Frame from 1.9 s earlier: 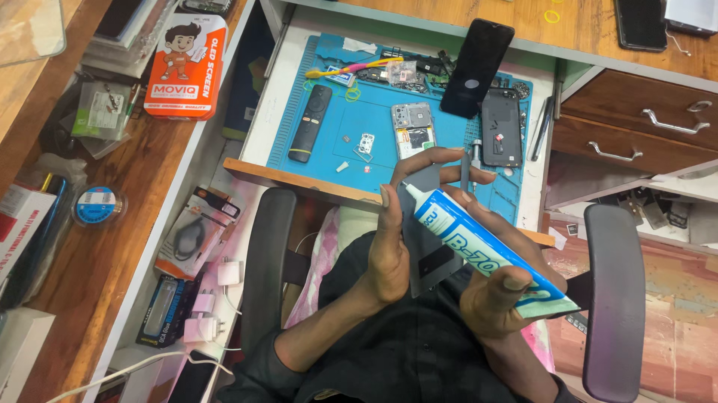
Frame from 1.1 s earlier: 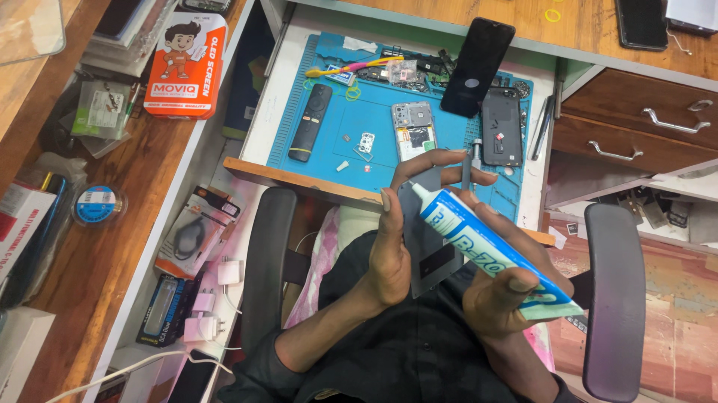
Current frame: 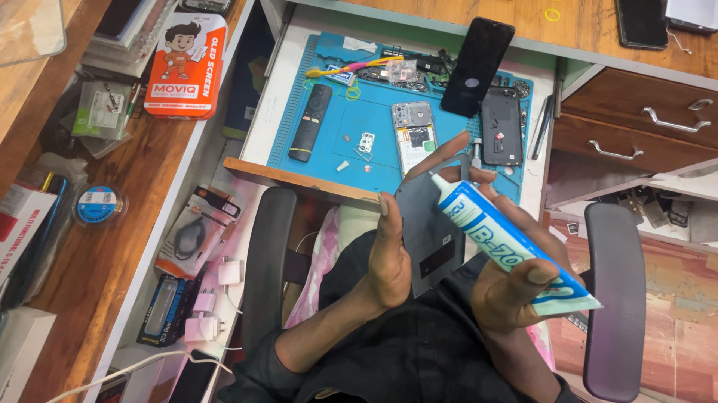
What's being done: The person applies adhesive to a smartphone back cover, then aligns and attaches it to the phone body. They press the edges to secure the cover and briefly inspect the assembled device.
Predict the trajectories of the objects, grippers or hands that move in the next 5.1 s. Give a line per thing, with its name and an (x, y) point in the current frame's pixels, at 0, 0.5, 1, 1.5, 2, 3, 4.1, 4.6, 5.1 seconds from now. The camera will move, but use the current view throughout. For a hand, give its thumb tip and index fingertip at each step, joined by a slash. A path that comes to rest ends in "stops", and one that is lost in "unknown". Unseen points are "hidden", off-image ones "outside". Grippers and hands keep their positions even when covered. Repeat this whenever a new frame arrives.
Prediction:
gray phone back cover: (432, 229) (431, 229) (431, 229) (433, 228) (435, 229) (430, 229) (426, 230) (459, 220) (433, 213)
blue and white B-7000 glue tube: (510, 246) (504, 251) (507, 250) (516, 239) (519, 241) (522, 240) (526, 245) (556, 186) (547, 220)
left hand: (372, 192)/(459, 147) (373, 193)/(460, 147) (371, 197)/(459, 148) (370, 196)/(454, 140) (375, 196)/(459, 146) (369, 200)/(453, 143) (368, 204)/(446, 141) (429, 278)/(363, 161) (408, 175)/(465, 155)
right hand: (545, 275)/(507, 211) (540, 278)/(506, 216) (541, 279)/(507, 213) (550, 263)/(519, 208) (553, 263)/(526, 204) (557, 259)/(528, 202) (555, 263)/(534, 212) (612, 202)/(540, 168) (582, 246)/(547, 193)

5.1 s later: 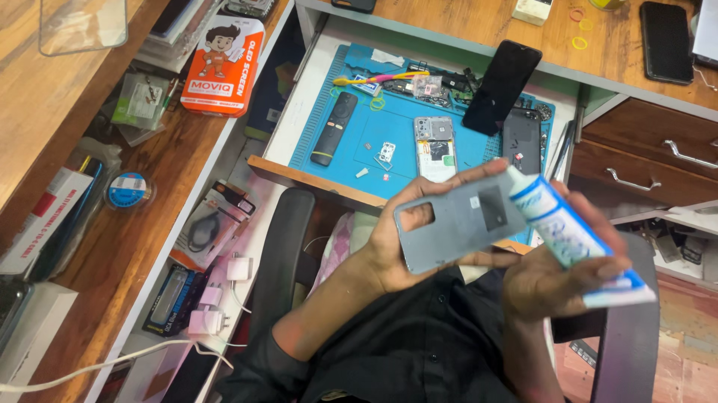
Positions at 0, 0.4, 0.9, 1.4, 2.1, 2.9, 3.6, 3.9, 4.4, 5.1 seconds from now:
blue and white B-7000 glue tube: (574, 238) (488, 271) (481, 273) (483, 274) (496, 270) (486, 273) (496, 270) (504, 262) (504, 265) (517, 256)
left hand: (441, 183)/(498, 169) (445, 177)/(502, 163) (448, 177)/(506, 156) (451, 178)/(504, 159) (454, 177)/(504, 159) (443, 174)/(494, 145) (444, 174)/(497, 145) (447, 173)/(501, 150) (444, 177)/(501, 148) (447, 179)/(500, 155)
right hand: (611, 267)/(576, 213) (510, 285)/(477, 229) (498, 286)/(469, 232) (500, 288)/(470, 234) (520, 280)/(486, 230) (512, 286)/(478, 237) (525, 281)/(491, 232) (533, 275)/(503, 227) (532, 279)/(506, 232) (553, 271)/(522, 224)

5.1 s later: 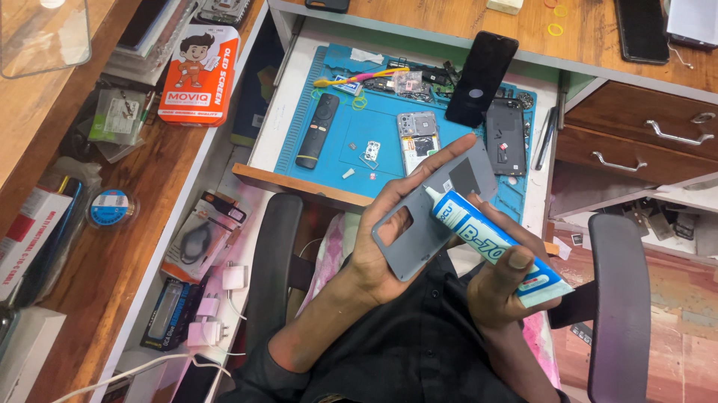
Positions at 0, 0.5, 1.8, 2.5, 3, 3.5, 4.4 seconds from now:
blue and white B-7000 glue tube: (494, 245) (502, 239) (511, 238) (521, 231) (530, 226) (538, 221) (541, 216)
left hand: (417, 173)/(468, 146) (416, 176)/(471, 142) (415, 179)/(468, 144) (412, 181)/(460, 144) (409, 188)/(459, 152) (408, 191)/(459, 153) (403, 191)/(453, 154)
right hand: (527, 257)/(498, 212) (530, 248)/(507, 208) (536, 248)/(513, 205) (547, 233)/(521, 202) (557, 224)/(531, 196) (566, 224)/(539, 194) (565, 212)/(544, 184)

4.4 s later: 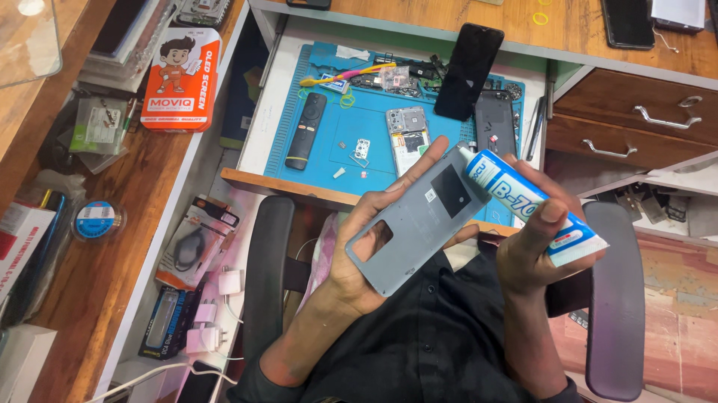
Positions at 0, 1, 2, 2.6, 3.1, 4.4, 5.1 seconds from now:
gray phone back cover: (415, 219) (423, 239) (425, 242) (421, 240) (424, 238) (417, 240) (417, 240)
blue and white B-7000 glue tube: (530, 207) (499, 238) (485, 253) (491, 253) (499, 252) (502, 238) (509, 235)
left hand: (389, 188)/(439, 148) (371, 196)/(423, 149) (380, 205)/(437, 161) (381, 210)/(433, 161) (385, 212)/(434, 160) (383, 216)/(428, 156) (382, 224)/(427, 160)
right hand: (553, 203)/(532, 175) (529, 243)/(496, 204) (508, 269)/(474, 215) (517, 267)/(489, 219) (525, 266)/(499, 220) (528, 248)/(510, 210) (536, 243)/(516, 208)

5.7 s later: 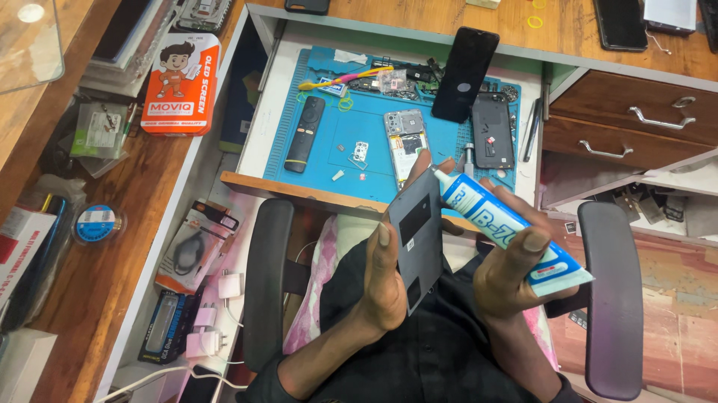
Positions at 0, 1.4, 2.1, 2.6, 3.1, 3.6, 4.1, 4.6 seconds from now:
gray phone back cover: (415, 241) (425, 215) (446, 234) (431, 206) stops
blue and white B-7000 glue tube: (509, 233) (507, 192) (541, 192) (464, 259) (463, 262) (465, 262) (469, 260) (477, 253)
left hand: (381, 224)/(422, 159) (407, 266)/(344, 182) (410, 185)/(469, 161) (397, 165)/(454, 143) (396, 166)/(449, 141) (398, 168)/(449, 137) (395, 164)/(452, 138) (392, 165)/(453, 142)
right hand: (535, 234)/(511, 203) (549, 201)/(497, 173) (584, 194)/(532, 177) (482, 261)/(452, 225) (481, 266)/(453, 226) (485, 266)/(456, 226) (490, 264)/(459, 225) (498, 251)/(471, 222)

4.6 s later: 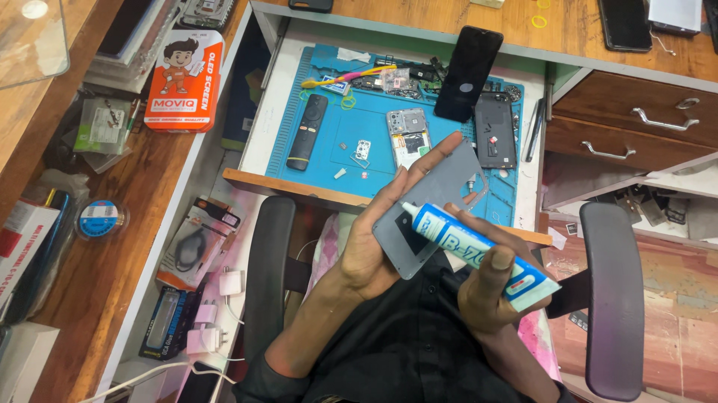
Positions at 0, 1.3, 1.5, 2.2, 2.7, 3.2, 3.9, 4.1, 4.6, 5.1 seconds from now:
gray phone back cover: (431, 207) (433, 214) (432, 214) (432, 214) (432, 214) (433, 216) (433, 219) stops
blue and white B-7000 glue tube: (479, 253) (486, 253) (484, 254) (492, 243) (501, 238) (513, 232) (525, 223) (527, 226) (530, 228) (533, 220)
left hand: (395, 164)/(456, 141) (393, 167)/(453, 144) (392, 168)/(453, 145) (389, 166)/(451, 143) (392, 169)/(442, 139) (395, 171)/(448, 142) (404, 189)/(450, 145) stops
right hand: (500, 251)/(473, 221) (508, 250)/(483, 219) (504, 257)/(479, 220) (515, 239)/(490, 213) (526, 237)/(499, 210) (536, 230)/(506, 206) (553, 217)/(524, 200) (555, 220)/(523, 201) (557, 228)/(522, 204) (560, 218)/(529, 195)

